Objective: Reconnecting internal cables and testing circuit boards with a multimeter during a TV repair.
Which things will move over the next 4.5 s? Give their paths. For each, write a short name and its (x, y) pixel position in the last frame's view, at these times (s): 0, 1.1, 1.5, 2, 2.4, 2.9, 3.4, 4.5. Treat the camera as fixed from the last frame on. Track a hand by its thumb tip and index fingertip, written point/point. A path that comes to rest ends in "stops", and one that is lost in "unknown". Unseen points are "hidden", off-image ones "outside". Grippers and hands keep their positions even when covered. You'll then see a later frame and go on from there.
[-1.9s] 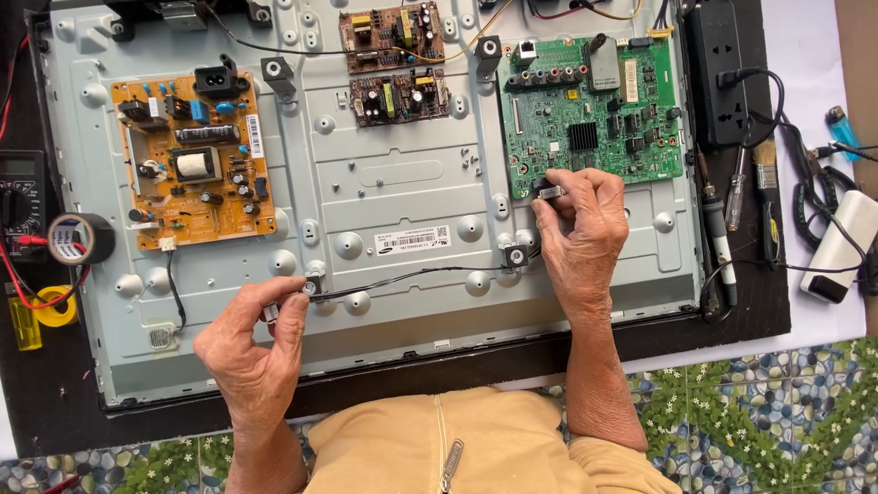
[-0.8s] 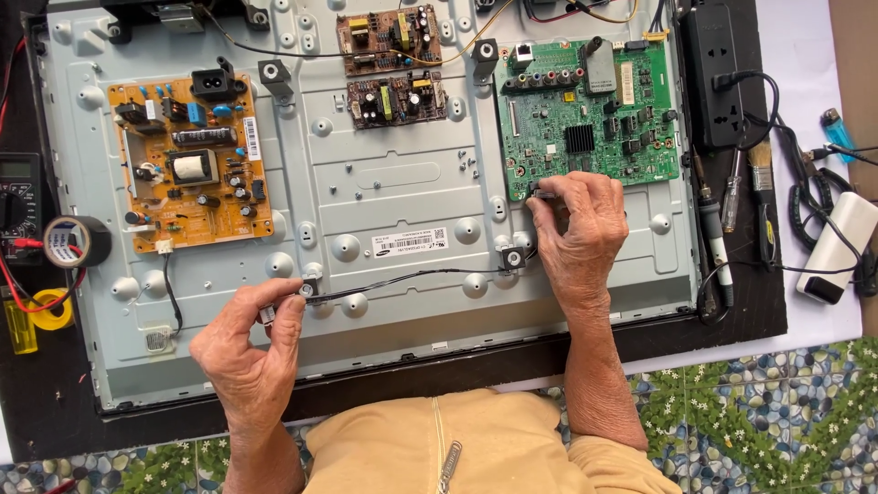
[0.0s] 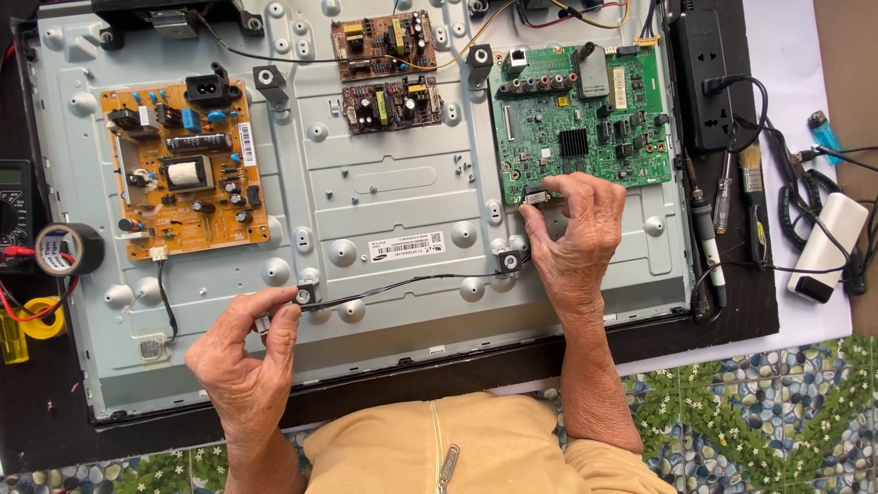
right hand: (527, 206)/(544, 182) (534, 204)/(536, 180) (542, 203)/(540, 183) (540, 203)/(541, 186) (532, 205)/(538, 186) (555, 213)/(542, 181) (553, 206)/(544, 186) (543, 207)/(552, 182)

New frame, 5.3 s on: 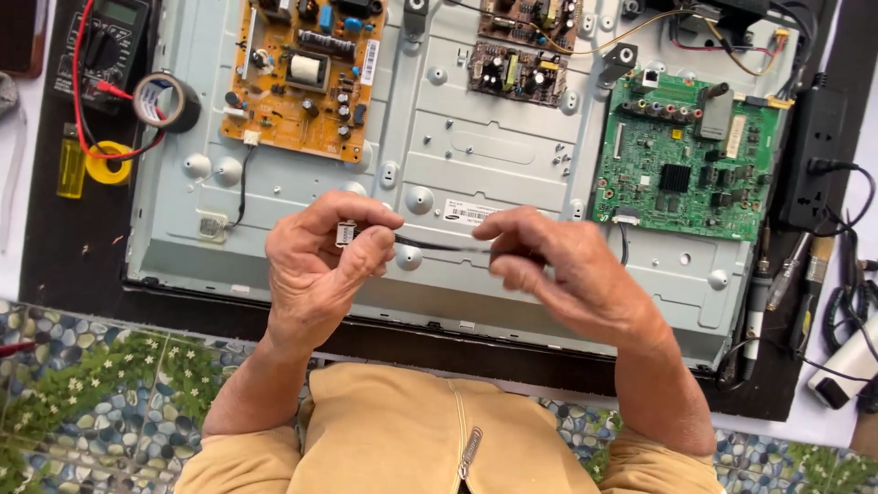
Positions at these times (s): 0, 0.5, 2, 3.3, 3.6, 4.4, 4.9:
black cable with white end connectors: (466, 250) (481, 200) (534, 175) (521, 173) stops
left hand: (386, 239)/(386, 221) (361, 183)/(351, 146) (358, 140)/(353, 112) (367, 134)/(358, 102) (365, 137)/(357, 100) (364, 139)/(344, 86) (363, 142)/(349, 97)
right hand: (497, 263)/(484, 230) (491, 208)/(485, 206) (406, 120)/(401, 121) (395, 124)/(395, 120) (397, 124)/(397, 121) (379, 135)/(388, 110) (376, 130)/(385, 113)

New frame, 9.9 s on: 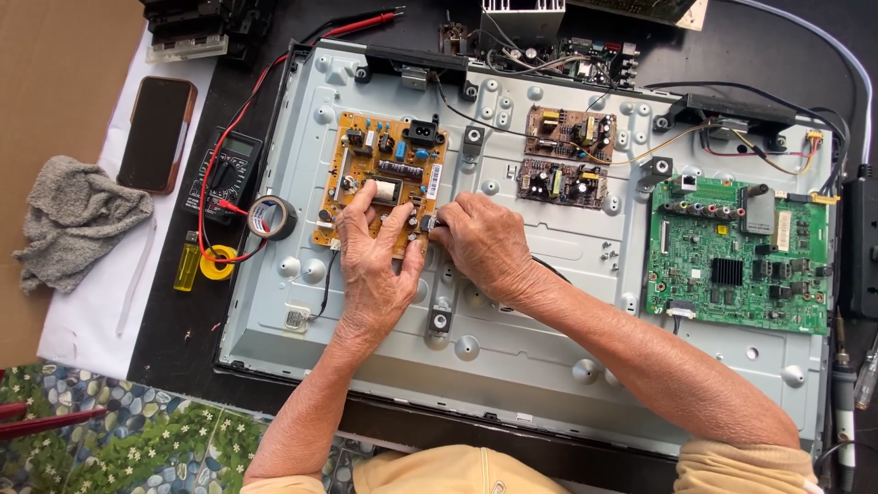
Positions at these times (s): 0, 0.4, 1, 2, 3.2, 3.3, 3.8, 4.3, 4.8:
black cable with white end connectors: (549, 268) (551, 271) (466, 232) (560, 274) stops
green main circuit board: (738, 252) (738, 252) (738, 252) (738, 252) (762, 261) (760, 262) (742, 257) (751, 263) (756, 251)
left hand: (417, 239)/(411, 205) (416, 240)/(411, 206) (425, 247)/(421, 212) (418, 249)/(421, 211) (418, 251)/(421, 214) (418, 251)/(421, 214) (561, 309)/(592, 257) (671, 322)/(685, 270) (700, 297)/(733, 264)
right hand: (433, 226)/(448, 218) (435, 226)/(447, 220) (488, 240)/(498, 210) (699, 341)/(709, 331) (704, 321)/(702, 298) (710, 324)/(712, 298) (861, 300)/outside (845, 286)/(867, 280) (847, 274)/(867, 272)

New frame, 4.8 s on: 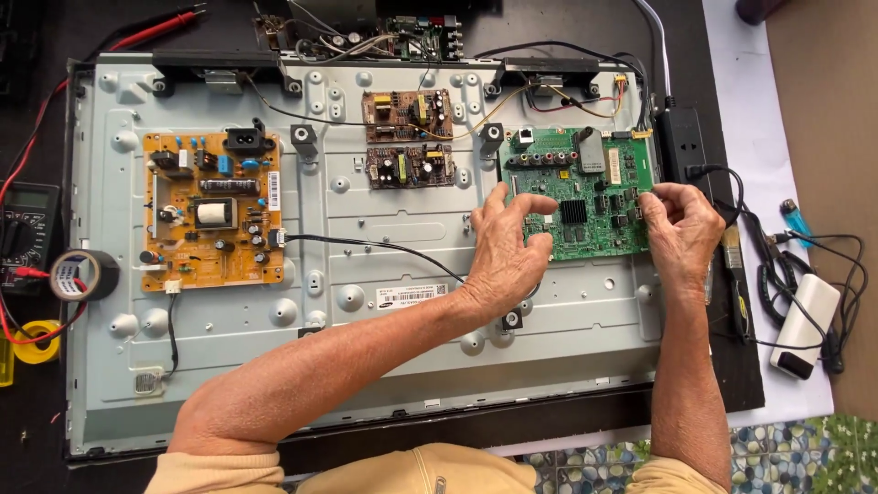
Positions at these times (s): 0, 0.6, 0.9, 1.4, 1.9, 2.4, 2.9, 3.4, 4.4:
red, yellow and black wire harness with orange plug: (569, 102) (569, 102) (569, 102) (569, 102) (569, 102) (569, 102) (569, 102) (583, 110) (579, 118)
thin black cable with yellow plug: (620, 60) (620, 60) (620, 60) (620, 60) (620, 60) (636, 48) (626, 62) stops
left hand: (538, 243)/(557, 208) (529, 260)/(552, 227) (526, 262)/(546, 228) (526, 259)/(541, 226) (523, 257)/(540, 227) (520, 259)/(536, 235) stops
right hand: (642, 198)/(654, 194) (642, 198)/(654, 184) (645, 195)/(655, 182) (646, 201)/(656, 187) (650, 115)/(657, 119) (640, 100)/(645, 100) (640, 98)/(662, 86) (605, 115)/(603, 104) (601, 126)/(601, 122)

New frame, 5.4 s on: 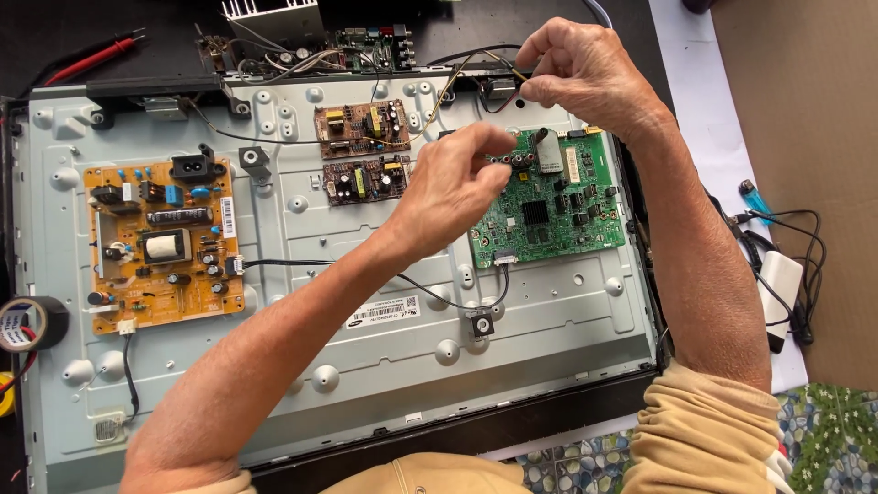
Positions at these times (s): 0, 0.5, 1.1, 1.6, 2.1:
red, yellow and black wire harness with orange plug: (510, 70) (509, 77) (533, 63) (542, 75) (561, 85)
left hand: (501, 165)/(514, 142) (555, 101)/(539, 88) (559, 115)/(550, 100) (555, 115)/(563, 109) (530, 106)/(544, 110)
right hand: (522, 89)/(524, 61) (531, 48)/(527, 29) (604, 78)/(624, 73) (582, 95)/(591, 99) (590, 88)/(589, 88)

